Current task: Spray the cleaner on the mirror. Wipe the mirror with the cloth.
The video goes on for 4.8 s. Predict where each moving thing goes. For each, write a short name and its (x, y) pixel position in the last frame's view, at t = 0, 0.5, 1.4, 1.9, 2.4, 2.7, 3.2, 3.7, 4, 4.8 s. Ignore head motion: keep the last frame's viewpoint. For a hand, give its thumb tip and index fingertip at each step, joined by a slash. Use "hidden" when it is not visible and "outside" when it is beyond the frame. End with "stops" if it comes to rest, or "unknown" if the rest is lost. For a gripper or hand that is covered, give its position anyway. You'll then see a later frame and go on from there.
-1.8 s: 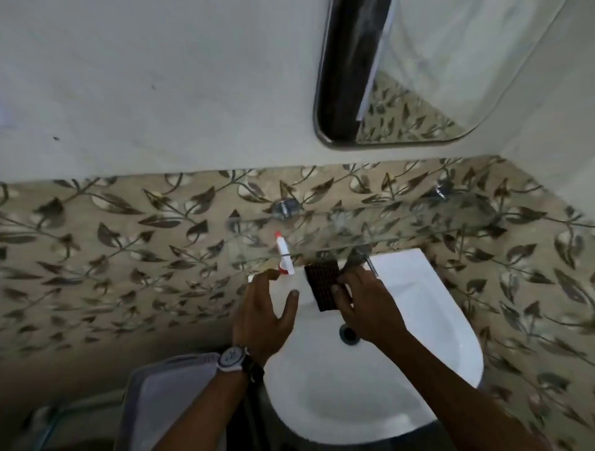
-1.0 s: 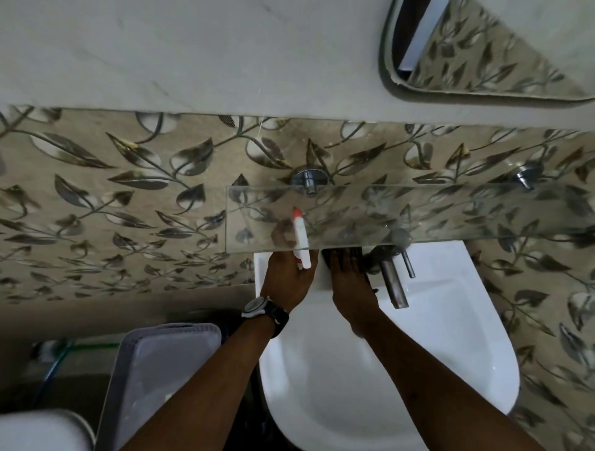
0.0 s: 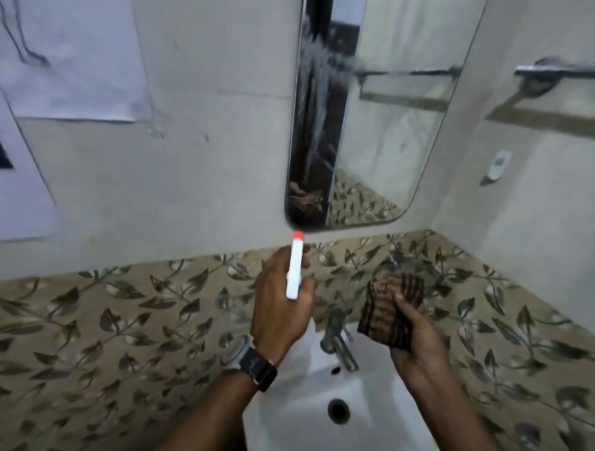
white spray bottle with red nozzle: (293, 321) (317, 153) (360, 157) (359, 217) (320, 231) (383, 249) (315, 188) (249, 129) (255, 126) (278, 120)
brown checked cloth: (390, 310) (463, 108) (505, 113) (534, 154) (470, 179) (567, 200) (434, 83) (310, 64) outside outside
left hand: (305, 276)/(307, 251) (334, 90)/(341, 75) (381, 92)/(398, 103) (376, 153)/(387, 136) (334, 179)/(344, 165) (404, 193)/(419, 188) (322, 124)/(341, 107) (264, 66)/(274, 46) (267, 66)/(283, 44) (292, 63)/(315, 27)
right hand: (393, 299)/(386, 293) (474, 88)/(504, 64) (512, 100)/(551, 68) (548, 145)/(584, 118) (477, 168)/(505, 144) (577, 188)/outside (416, 93)/(443, 74) (292, 90)/(308, 48) outside outside

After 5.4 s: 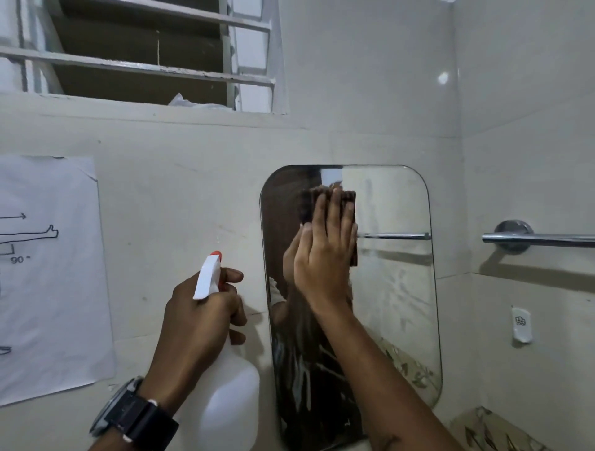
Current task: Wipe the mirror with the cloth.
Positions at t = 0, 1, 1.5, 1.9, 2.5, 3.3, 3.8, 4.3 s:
white spray bottle with red nozzle: (221, 372) (256, 334) (287, 324) (292, 329) (280, 349) (261, 371) (231, 380) (219, 383)
brown checked cloth: (335, 219) (335, 225) (377, 209) (404, 206) (380, 239) (359, 268) (351, 237) (296, 235)
left hand: (231, 308)/(243, 273) (272, 277)/(283, 238) (300, 270)/(314, 248) (307, 278)/(313, 262) (296, 297)/(305, 283) (274, 313)/(285, 290) (245, 316)/(258, 293) (233, 321)/(248, 293)
right hand: (312, 227)/(326, 195) (326, 245)/(325, 209) (366, 220)/(378, 190) (397, 215)/(411, 188) (376, 258)/(383, 226) (350, 287)/(354, 255) (345, 246)/(353, 218) (291, 258)/(282, 220)

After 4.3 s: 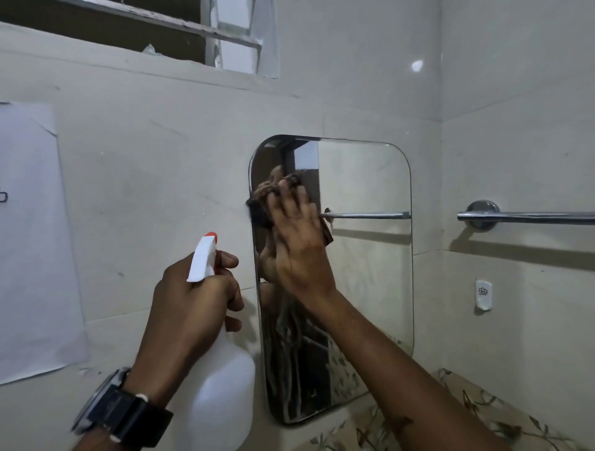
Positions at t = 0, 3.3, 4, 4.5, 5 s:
white spray bottle with red nozzle: (216, 358) (272, 425) outside outside outside
brown checked cloth: (286, 209) (317, 315) (280, 367) (388, 353) (326, 369)
left hand: (228, 294)/(243, 266) (282, 374)/(289, 332) (250, 422)/(265, 371) (273, 419)/(288, 370) (276, 419)/(290, 371)
right hand: (280, 233)/(273, 192) (309, 337)/(320, 302) (277, 395)/(273, 355) (383, 365)/(397, 338) (314, 393)/(326, 357)

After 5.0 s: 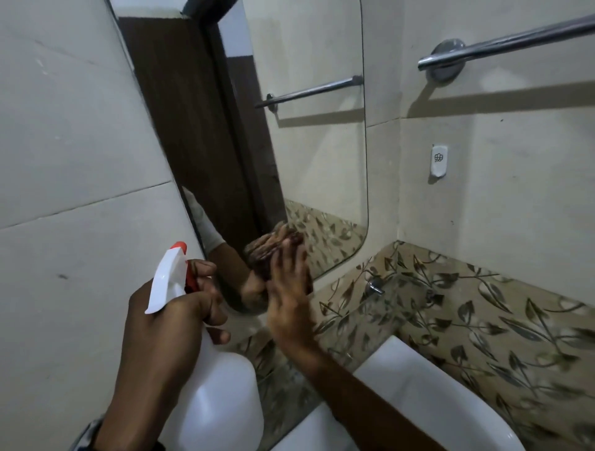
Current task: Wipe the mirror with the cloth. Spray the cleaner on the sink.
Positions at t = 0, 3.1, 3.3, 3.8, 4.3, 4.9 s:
white spray bottle with red nozzle: (210, 368) outside outside outside outside outside
brown checked cloth: (281, 259) (374, 334) (401, 364) (363, 395) (357, 415) (415, 407)
left hand: (220, 310)/(223, 262) (203, 410)/(212, 363) (211, 450)/(220, 413) outside outside outside
right hand: (272, 282)/(278, 247) (381, 331)/(387, 297) (412, 364)/(411, 330) (370, 390)/(363, 361) (365, 411)/(357, 377) (424, 405)/(419, 366)

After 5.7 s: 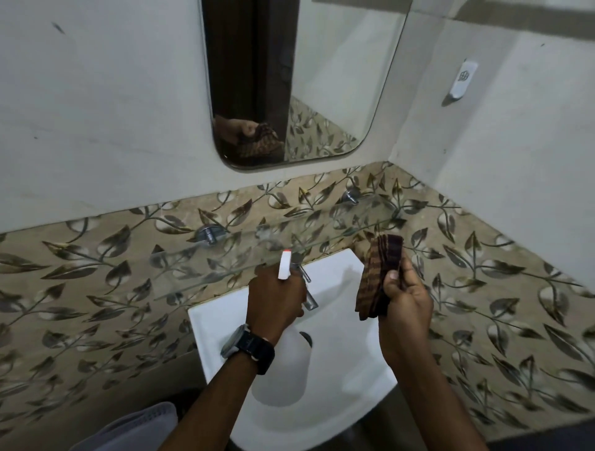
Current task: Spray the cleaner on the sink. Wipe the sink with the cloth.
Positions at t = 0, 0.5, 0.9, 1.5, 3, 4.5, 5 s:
white spray bottle with red nozzle: (284, 344) (313, 333) (324, 322) (235, 315) (216, 327) (168, 366) (169, 364)
brown checked cloth: (378, 276) (411, 279) (415, 279) (360, 190) (355, 202) (256, 237) (275, 228)
left hand: (294, 274)/(300, 290) (331, 279)/(342, 277) (341, 265)/(344, 271) (246, 256)/(253, 243) (222, 269)/(230, 256) (176, 300)/(184, 287) (173, 296)/(186, 283)
right hand: (387, 274)/(396, 251) (420, 278)/(433, 255) (424, 278)/(435, 254) (366, 192)/(366, 183) (359, 210)/(364, 203) (267, 244)/(265, 227) (281, 232)/(287, 225)

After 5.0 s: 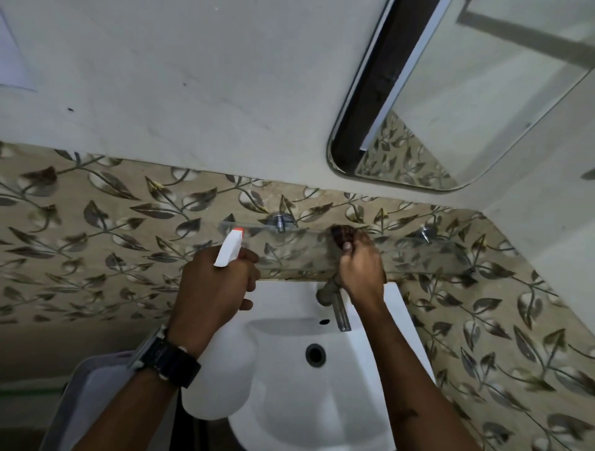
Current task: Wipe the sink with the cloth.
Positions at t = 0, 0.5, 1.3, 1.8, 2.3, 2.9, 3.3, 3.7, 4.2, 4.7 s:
white spray bottle with red nozzle: (223, 339) (190, 335) (132, 355) (163, 340) (170, 341) (170, 349) (169, 354) (179, 352) (194, 348) (233, 320)
brown checked cloth: (345, 239) (283, 236) (296, 232) (252, 238) (224, 256) (231, 286) (248, 308) (241, 271) (239, 271) (265, 266)
left hand: (246, 276)/(260, 267) (217, 274)/(229, 266) (146, 285)/(166, 272) (182, 272)/(199, 264) (186, 275)/(202, 266) (189, 286)/(206, 276) (186, 291)/(210, 269) (194, 291)/(217, 270) (206, 293)/(225, 275) (247, 271)/(267, 252)
right hand: (351, 246)/(357, 240) (291, 246)/(294, 226) (302, 245)/(308, 225) (257, 246)/(262, 223) (235, 265)/(229, 237) (236, 301)/(220, 269) (258, 300)/(247, 292) (273, 274)/(243, 256) (286, 271)/(242, 256) (298, 261)/(264, 247)

